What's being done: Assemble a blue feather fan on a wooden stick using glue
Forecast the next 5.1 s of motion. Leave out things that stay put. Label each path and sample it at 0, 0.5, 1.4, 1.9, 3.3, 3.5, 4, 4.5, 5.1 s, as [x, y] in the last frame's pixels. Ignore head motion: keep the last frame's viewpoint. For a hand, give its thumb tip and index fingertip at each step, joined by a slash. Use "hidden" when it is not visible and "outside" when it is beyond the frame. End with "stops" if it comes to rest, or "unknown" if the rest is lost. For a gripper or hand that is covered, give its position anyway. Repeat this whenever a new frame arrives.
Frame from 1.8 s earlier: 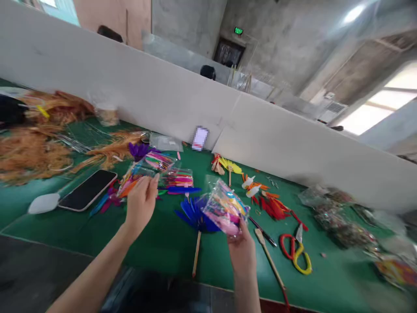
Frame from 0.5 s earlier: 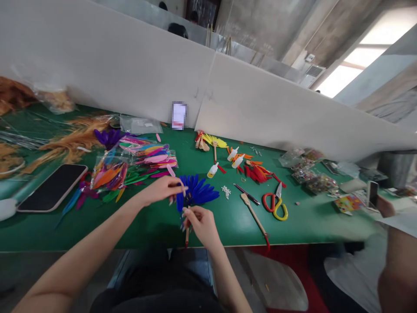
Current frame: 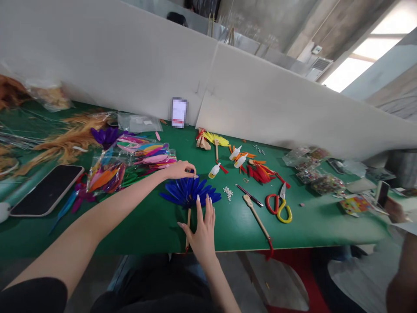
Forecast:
single blue feather: [190, 177] [189, 174] [151, 184] hidden hidden hidden hidden hidden hidden
white glue bottle with yellow label: [214, 171] [214, 171] [217, 168] [209, 197] [194, 183] stops
left hand: [198, 178]/[195, 177] [197, 170]/[194, 168] [159, 170]/[164, 166] [177, 179]/[182, 184] [200, 191]/[195, 186] [202, 197]/[187, 193] [204, 197]/[188, 193] [204, 193]/[191, 192] [204, 190]/[195, 190]
right hand: [183, 221]/[199, 198] [184, 217]/[195, 196] [213, 169]/[213, 165] [202, 201]/[207, 196] [199, 190]/[199, 189] [200, 194]/[198, 191] [202, 196]/[200, 193] [202, 193]/[201, 192] [202, 190]/[203, 191]

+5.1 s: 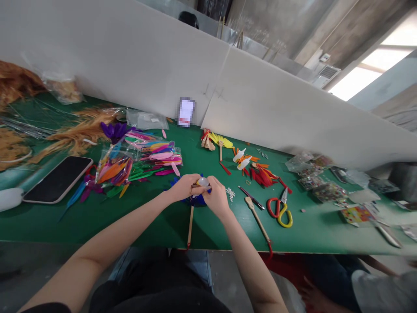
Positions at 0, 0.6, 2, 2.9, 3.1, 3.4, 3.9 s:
left hand: [208, 189]/[199, 189] [208, 187]/[197, 188] [208, 187]/[203, 180] [209, 184]/[200, 183] [209, 185]/[200, 184] [209, 184]/[198, 185] [205, 197]/[202, 189]
right hand: [206, 189]/[207, 190] [205, 188]/[209, 190] [200, 189]/[205, 192] [202, 185]/[204, 187] [204, 185]/[207, 187] [202, 182]/[206, 186] [201, 189]/[199, 183]

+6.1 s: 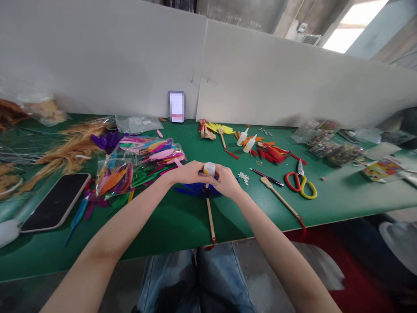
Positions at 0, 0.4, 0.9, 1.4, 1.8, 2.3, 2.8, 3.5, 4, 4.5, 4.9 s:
white glue bottle with yellow label: [209, 170] [209, 169] [212, 171] [212, 170] [209, 173] [212, 171] [210, 172] [214, 172] [221, 166] [214, 173] [213, 175]
left hand: [215, 183]/[214, 177] [215, 182]/[214, 175] [219, 187]/[218, 176] [217, 185]/[215, 175] [215, 188]/[208, 181] [217, 187]/[212, 179] [216, 186]/[211, 178] [210, 175]/[211, 159] [199, 153]/[204, 153] [199, 156]/[204, 154] [203, 157]/[205, 156]
right hand: [203, 176]/[204, 173] [205, 175]/[206, 172] [203, 177]/[209, 176] [204, 176]/[213, 176] [200, 177]/[213, 182] [203, 178]/[213, 180] [202, 177]/[213, 180] [205, 175]/[214, 181] [209, 168]/[217, 173] [205, 176]/[215, 182] [203, 178]/[216, 185]

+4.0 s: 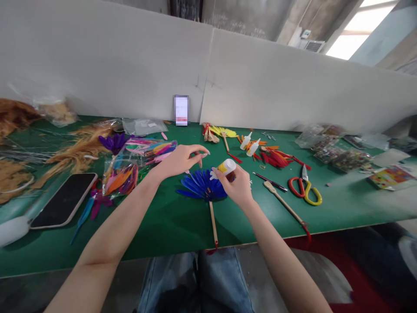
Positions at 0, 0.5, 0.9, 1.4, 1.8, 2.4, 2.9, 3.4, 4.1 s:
single blue feather: hidden hidden hidden hidden hidden hidden [187, 153] [163, 184] [182, 198]
white glue bottle with yellow label: [225, 169] [218, 176] [216, 178] [214, 180] [210, 181] [215, 176] [253, 170] [261, 171] [238, 167]
left hand: [204, 156]/[209, 155] [204, 158]/[209, 157] [208, 160]/[210, 159] [209, 162]/[211, 161] [208, 162]/[210, 161] [207, 161]/[211, 160] [203, 150]/[205, 146] [178, 159]/[181, 150] [187, 173]/[200, 177]
right hand: [214, 171]/[222, 175] [209, 179]/[219, 184] [207, 181]/[220, 188] [206, 184]/[218, 189] [202, 185]/[215, 189] [205, 180]/[219, 186] [251, 171]/[240, 163] [266, 179]/[259, 165] [231, 167]/[235, 162]

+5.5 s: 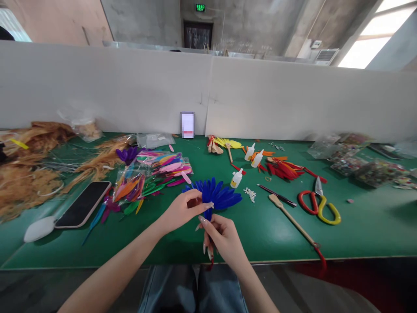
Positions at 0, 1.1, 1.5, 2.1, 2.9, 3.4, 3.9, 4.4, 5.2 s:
single blue feather: [208, 210] [210, 181] [211, 181] [212, 183] [210, 185] stops
left hand: [212, 205]/[198, 209] [213, 177]/[208, 181] [214, 179]/[208, 183] [214, 183]/[209, 185] [212, 185]/[206, 184] [211, 182]/[206, 184] [211, 185]/[206, 188] [207, 173]/[205, 175] [213, 185]/[207, 185]
right hand: [201, 217]/[202, 231] [216, 232]/[218, 211] [208, 230]/[220, 201] [207, 229]/[217, 201] [205, 229]/[213, 200] [205, 228]/[216, 199] [201, 229]/[209, 202] stops

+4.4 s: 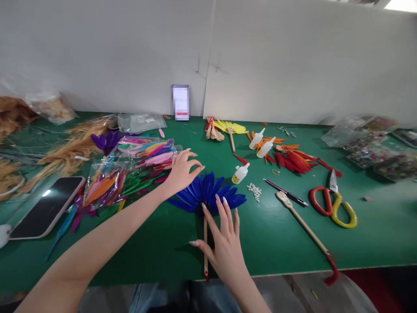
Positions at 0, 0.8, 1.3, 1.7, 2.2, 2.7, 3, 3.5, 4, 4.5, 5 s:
single blue feather: [206, 185] [207, 184] [202, 186] [205, 175] [200, 188] [193, 180] [197, 180] [201, 177] stops
left hand: [202, 167]/[201, 170] [210, 182]/[203, 181] [207, 180]/[201, 182] [204, 170]/[198, 174] [205, 194]/[206, 196] [203, 181]/[199, 183] [204, 181]/[200, 184] [209, 180]/[203, 183] stops
right hand: [194, 239]/[203, 206] [194, 239]/[204, 206] [198, 236]/[207, 206] [216, 210]/[218, 191] [198, 212]/[195, 214] [195, 262]/[192, 235] stops

